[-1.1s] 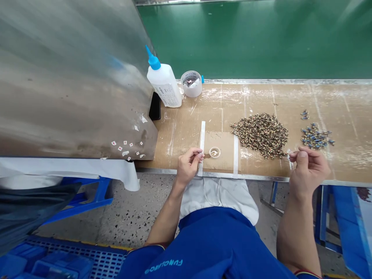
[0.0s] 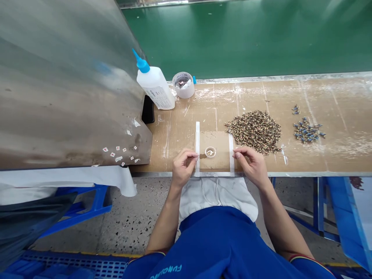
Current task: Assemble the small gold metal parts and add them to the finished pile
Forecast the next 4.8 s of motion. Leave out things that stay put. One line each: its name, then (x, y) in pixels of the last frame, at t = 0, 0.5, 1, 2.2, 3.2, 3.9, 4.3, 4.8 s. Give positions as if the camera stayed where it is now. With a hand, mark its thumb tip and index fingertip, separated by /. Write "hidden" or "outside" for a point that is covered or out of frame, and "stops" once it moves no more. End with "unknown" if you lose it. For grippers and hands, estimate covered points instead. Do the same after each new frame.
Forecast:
thin glue applicator stick: hidden (224, 154) (214, 148) (214, 150) (212, 150) (207, 152) stops
small metal pin part: (198, 156) (203, 156) (201, 154) (190, 159) (200, 156) (204, 163) stops
left hand: (197, 156)/(198, 158) (199, 158)/(201, 160) (200, 155)/(202, 153) (187, 159)/(190, 159) (200, 159)/(201, 156) (205, 162)/(203, 165) (206, 164)/(204, 166) (208, 164)/(204, 167)
right hand: (235, 153)/(232, 154) (228, 155)/(226, 154) (215, 152)/(214, 148) (217, 152)/(215, 150) (214, 151)/(211, 154) (209, 152)/(206, 155) (214, 153)/(211, 156) (212, 153)/(208, 156)

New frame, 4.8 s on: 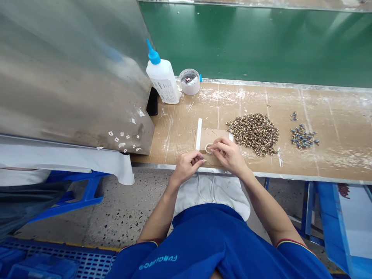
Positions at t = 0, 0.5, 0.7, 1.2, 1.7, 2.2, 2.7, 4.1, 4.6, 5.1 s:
thin glue applicator stick: (209, 149) (215, 145) (218, 144) (218, 153) (216, 154) (216, 155) (215, 155) stops
right hand: (212, 149)/(208, 152) (219, 144)/(217, 147) (221, 144)/(219, 148) (225, 149)/(223, 152) (222, 151)/(221, 153) (221, 152)/(219, 154) (218, 153)/(216, 155) stops

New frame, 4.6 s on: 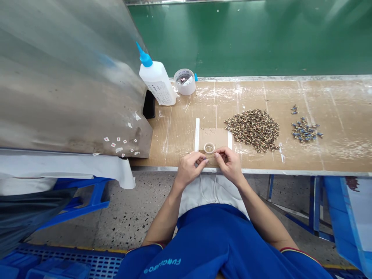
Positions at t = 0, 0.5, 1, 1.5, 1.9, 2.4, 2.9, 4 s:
thin glue applicator stick: (212, 154) (212, 154) (212, 155) (218, 152) (213, 155) (210, 156) (210, 156) (214, 145)
right hand: (215, 154)/(213, 155) (215, 154)/(213, 155) (215, 154)/(213, 155) (223, 149)/(221, 150) (220, 153)/(217, 154) (216, 154)/(213, 157) (212, 156)/(209, 159) (219, 145)/(217, 148)

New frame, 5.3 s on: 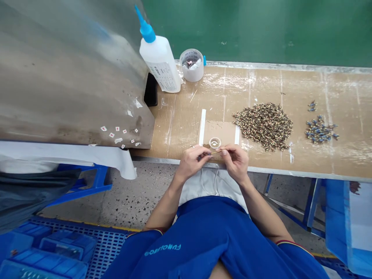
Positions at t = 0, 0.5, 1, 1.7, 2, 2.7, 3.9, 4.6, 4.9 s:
thin glue applicator stick: (216, 152) (221, 139) (226, 141) hidden hidden hidden hidden hidden hidden
small metal pin part: (212, 154) (211, 155) (212, 155) (212, 155) (212, 155) (210, 154) (221, 157) (220, 160) (220, 160)
small gold metal cap: hidden hidden hidden hidden hidden (242, 131) (244, 150) (224, 157) (222, 158)
left hand: (213, 155)/(211, 156) (213, 155)/(210, 157) (212, 155)/(210, 157) (212, 154)/(210, 157) (211, 154)/(210, 156) (210, 154)/(210, 156) (219, 157)/(222, 157) (222, 160)/(219, 164) (221, 161)/(219, 164)
right hand: (224, 151)/(220, 152) (227, 143)/(222, 141) (232, 141)/(230, 140) (242, 133)/(241, 139) (233, 140)/(230, 148) (246, 133)/(242, 133) (246, 149)/(240, 149) (226, 158)/(223, 157) (222, 159)/(220, 159)

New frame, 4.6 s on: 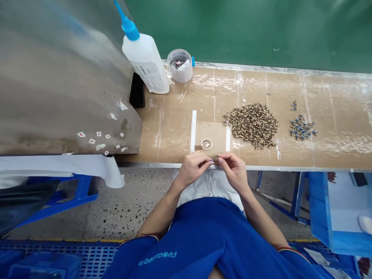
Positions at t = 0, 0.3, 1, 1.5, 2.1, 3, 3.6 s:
small metal pin part: (212, 161) (212, 161) (208, 164) (208, 164) (208, 164) (210, 165) (251, 153)
small gold metal cap: (216, 158) (214, 159) (210, 163) (211, 163) (206, 163) (212, 164) (253, 151)
right hand: (218, 159)/(215, 158) (214, 160)/(212, 160) (209, 164)/(212, 169) (211, 164)/(210, 164) (205, 163)/(206, 166) (211, 165)/(213, 169) (258, 154)/(251, 154)

